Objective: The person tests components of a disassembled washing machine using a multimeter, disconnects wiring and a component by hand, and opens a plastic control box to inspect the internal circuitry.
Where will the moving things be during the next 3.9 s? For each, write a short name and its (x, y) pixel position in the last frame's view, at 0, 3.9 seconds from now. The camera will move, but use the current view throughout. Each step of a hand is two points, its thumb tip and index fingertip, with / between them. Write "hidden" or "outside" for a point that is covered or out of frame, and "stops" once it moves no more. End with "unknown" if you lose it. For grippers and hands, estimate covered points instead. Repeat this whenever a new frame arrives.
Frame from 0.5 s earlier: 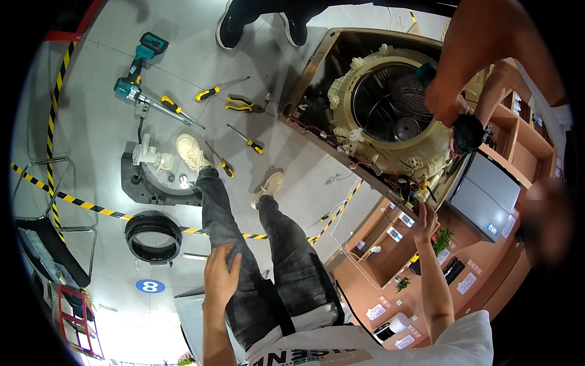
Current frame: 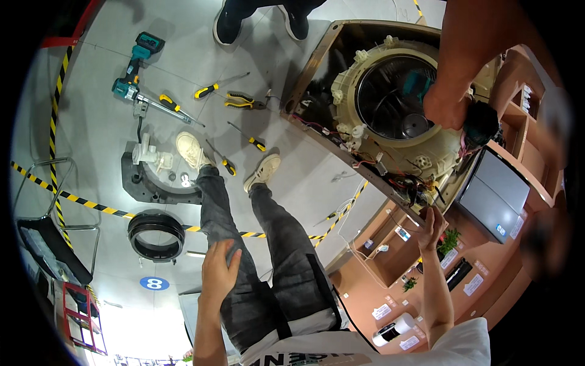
left hand: (239, 253)/(231, 244) (337, 118)/(341, 124)

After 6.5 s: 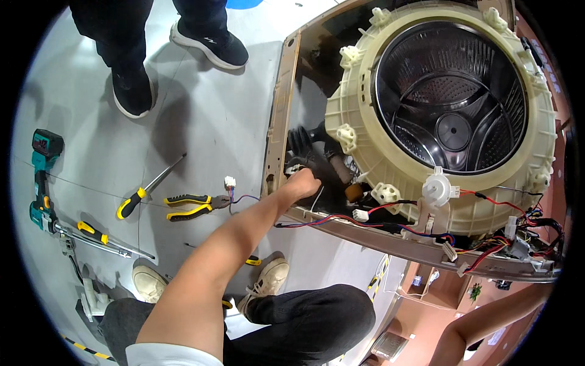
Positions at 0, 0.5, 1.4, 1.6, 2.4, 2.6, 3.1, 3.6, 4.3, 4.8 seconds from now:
left hand: (315, 182)/(310, 179) (302, 174)/(297, 177) (242, 158)/(240, 161) (169, 216)/(167, 218) outside (412, 336)/(396, 336) (413, 301)/(400, 305) (441, 270)/(430, 274) (456, 254)/(449, 260) (453, 231)/(447, 236)

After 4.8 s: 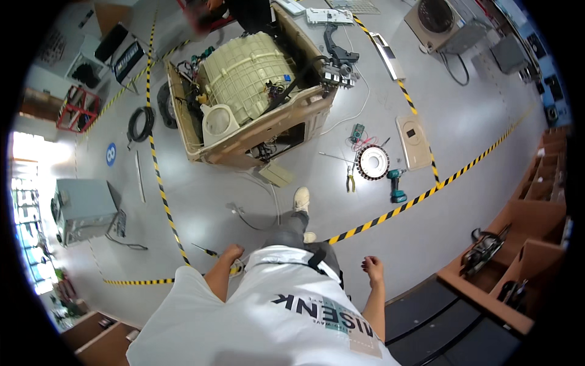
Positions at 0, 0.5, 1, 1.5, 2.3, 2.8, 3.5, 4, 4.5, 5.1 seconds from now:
left hand: (243, 247)/(239, 248) (256, 235)/(256, 236) (310, 253)/(308, 254) (302, 195)/(298, 196) (276, 182)/(277, 183) (271, 181)/(274, 181) (285, 193)/(279, 186) stops
right hand: (366, 258)/(364, 259) (395, 209)/(395, 213) (364, 171)/(366, 173) (304, 180)/(303, 169) (285, 166)/(286, 164) (274, 123)/(272, 123) (274, 117)/(271, 118) stops

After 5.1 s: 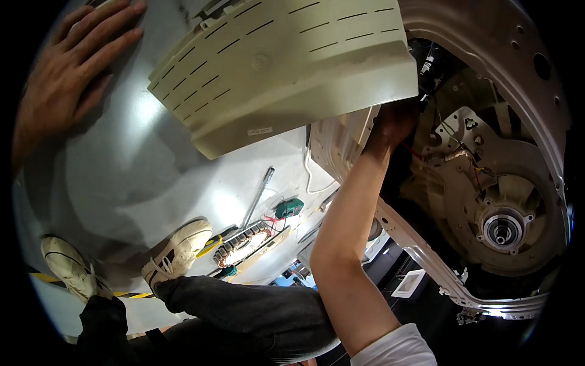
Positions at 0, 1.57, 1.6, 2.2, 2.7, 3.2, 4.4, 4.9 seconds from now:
left hand: (94, 66)/(134, 27) (94, 73)/(132, 27) (94, 73)/(132, 28) (93, 74)/(132, 29) (95, 72)/(133, 27) (93, 75)/(133, 28) (106, 61)/(141, 21) (109, 65)/(135, 28)
right hand: (418, 91)/(421, 89) (413, 88)/(414, 80) (414, 88)/(414, 80) (414, 82)/(414, 78) (409, 78)/(409, 70) (412, 78)/(411, 66) (409, 105)/(403, 85) (316, 121)/(367, 110)

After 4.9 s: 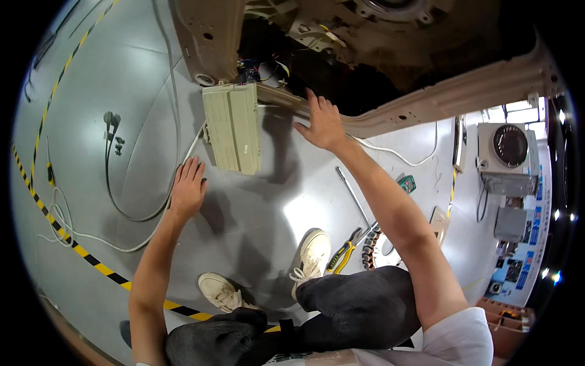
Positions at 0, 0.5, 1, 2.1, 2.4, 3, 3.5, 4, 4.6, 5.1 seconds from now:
left hand: (204, 180)/(202, 163) outside unknown
right hand: (299, 125)/(312, 90) (295, 125)/(309, 88) (299, 126)/(310, 88) (304, 134)/(315, 93) (311, 131)/(317, 98) (311, 124)/(315, 86) (308, 126)/(310, 89) (303, 129)/(312, 90) (305, 128)/(316, 94) (303, 122)/(311, 99)

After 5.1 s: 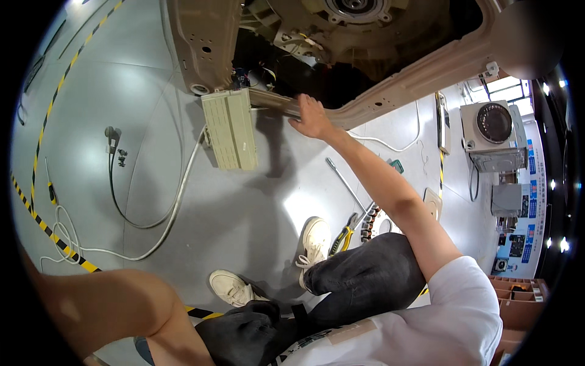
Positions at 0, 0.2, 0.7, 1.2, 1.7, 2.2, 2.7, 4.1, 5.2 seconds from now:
beige plastic control box: (230, 129) (230, 129) (230, 129) (227, 128) (263, 129) (273, 113) (268, 113) (261, 118) (262, 120)
right hand: (292, 121)/(297, 99) (292, 122)/(297, 101) (287, 120)/(295, 98) (236, 164)/(252, 139) (281, 135)/(288, 124) (303, 103)/(289, 110) (303, 104)/(287, 113) (290, 122)/(284, 122) (286, 126)/(289, 117)

